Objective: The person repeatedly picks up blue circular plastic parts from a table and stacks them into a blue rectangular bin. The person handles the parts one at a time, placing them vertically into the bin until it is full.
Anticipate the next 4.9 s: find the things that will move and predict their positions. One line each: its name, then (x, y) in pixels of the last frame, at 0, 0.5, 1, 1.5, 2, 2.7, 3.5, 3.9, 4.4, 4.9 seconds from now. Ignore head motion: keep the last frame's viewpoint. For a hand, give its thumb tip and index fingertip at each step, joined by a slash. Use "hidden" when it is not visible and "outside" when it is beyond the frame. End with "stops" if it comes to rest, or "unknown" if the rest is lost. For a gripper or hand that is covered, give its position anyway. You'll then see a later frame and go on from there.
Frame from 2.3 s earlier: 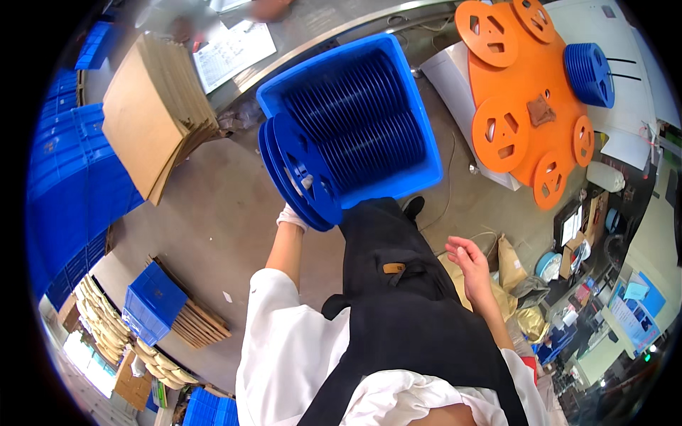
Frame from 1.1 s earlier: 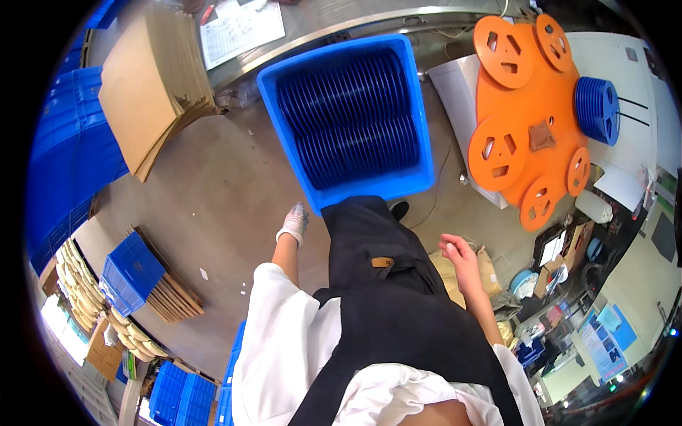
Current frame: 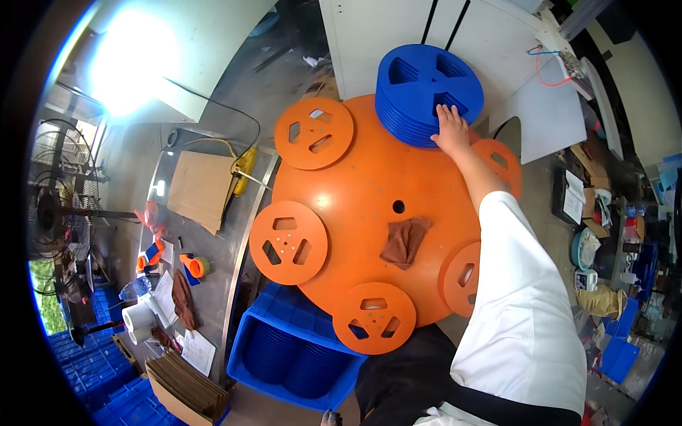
blue plastic reel: (432, 82) (434, 150) (328, 377) outside outside outside outside outside outside hidden
blue plastic reel: hidden (427, 163) (326, 405) outside outside outside outside outside outside hidden
left hand: (336, 409)/(333, 403) (334, 406)/(334, 400) (319, 420)/(316, 413) outside outside outside outside outside outside unknown
right hand: (434, 135)/(439, 109) (434, 197)/(440, 182) (397, 399)/(384, 402) outside outside outside outside outside outside outside

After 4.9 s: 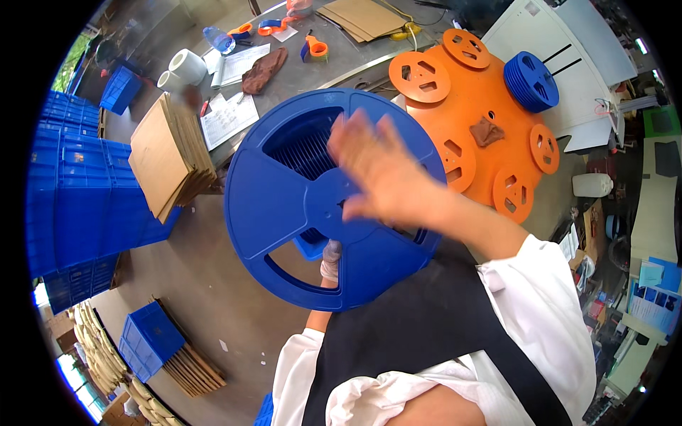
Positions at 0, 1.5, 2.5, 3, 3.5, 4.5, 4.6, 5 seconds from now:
blue plastic reel: hidden (330, 215) (303, 199) (314, 209) (276, 250) (249, 234) (248, 214) (256, 189)
blue plastic reel: hidden (329, 210) (303, 192) (311, 205) (283, 241) (269, 228) (268, 209) (267, 187)
right hand: (351, 208)/(340, 140) (384, 131)/(383, 92) (333, 297)/(299, 275) (404, 142)/(388, 122) (388, 149)/(379, 150) (286, 171)/(281, 159) stops

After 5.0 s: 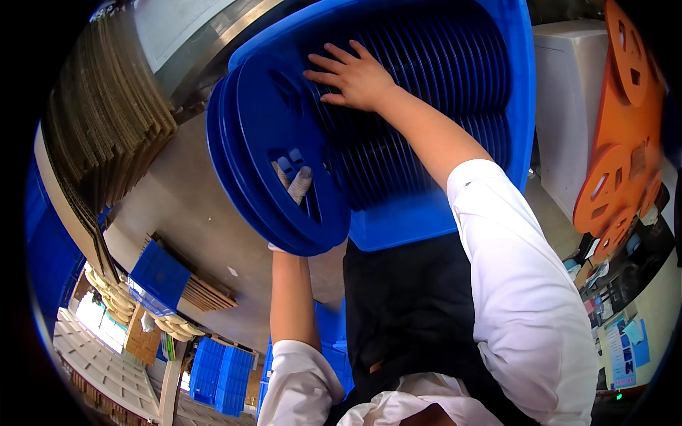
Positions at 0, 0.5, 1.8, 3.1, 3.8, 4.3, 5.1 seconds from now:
blue plastic bin: (394, 117) (394, 117) (401, 103) (422, 136) (422, 138) stops
left hand: (307, 171)/(295, 158) (302, 169)/(304, 163) (315, 145)/(277, 142) (337, 160)/(320, 161) (337, 160)/(324, 164) stops

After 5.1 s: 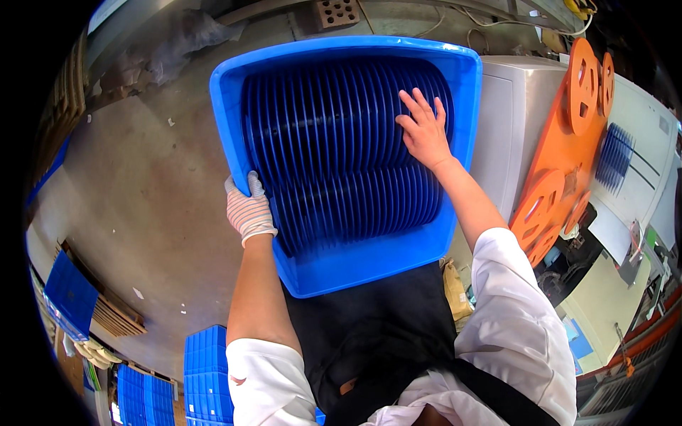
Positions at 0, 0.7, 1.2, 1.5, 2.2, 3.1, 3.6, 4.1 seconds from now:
right hand: (408, 128)/(402, 123) (390, 129)/(386, 126) (377, 129)/(372, 126) (369, 130)/(370, 126) (352, 133)/(353, 128) (327, 136)/(327, 134) (312, 140)/(317, 136) (305, 141)/(305, 142)

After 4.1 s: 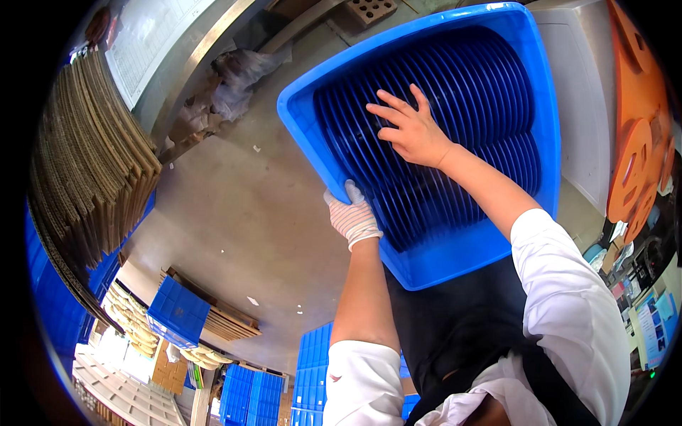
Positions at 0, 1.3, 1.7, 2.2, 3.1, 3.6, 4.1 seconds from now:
blue plastic bin: (428, 141) (429, 146) (441, 142) (454, 149) stops
left hand: (348, 181)/(337, 188) (350, 180)/(337, 186) (352, 175)/(340, 176) (284, 274)/(277, 265) (148, 15)/(138, 13) (154, 33)/(142, 19) (152, 34)/(143, 18)
right hand: (391, 140)/(391, 141) (362, 158)/(357, 157) (374, 183)/(373, 172) (415, 317)/(420, 304) (196, 24)/outside (153, 20)/(140, 14) (139, 25)/(132, 11)

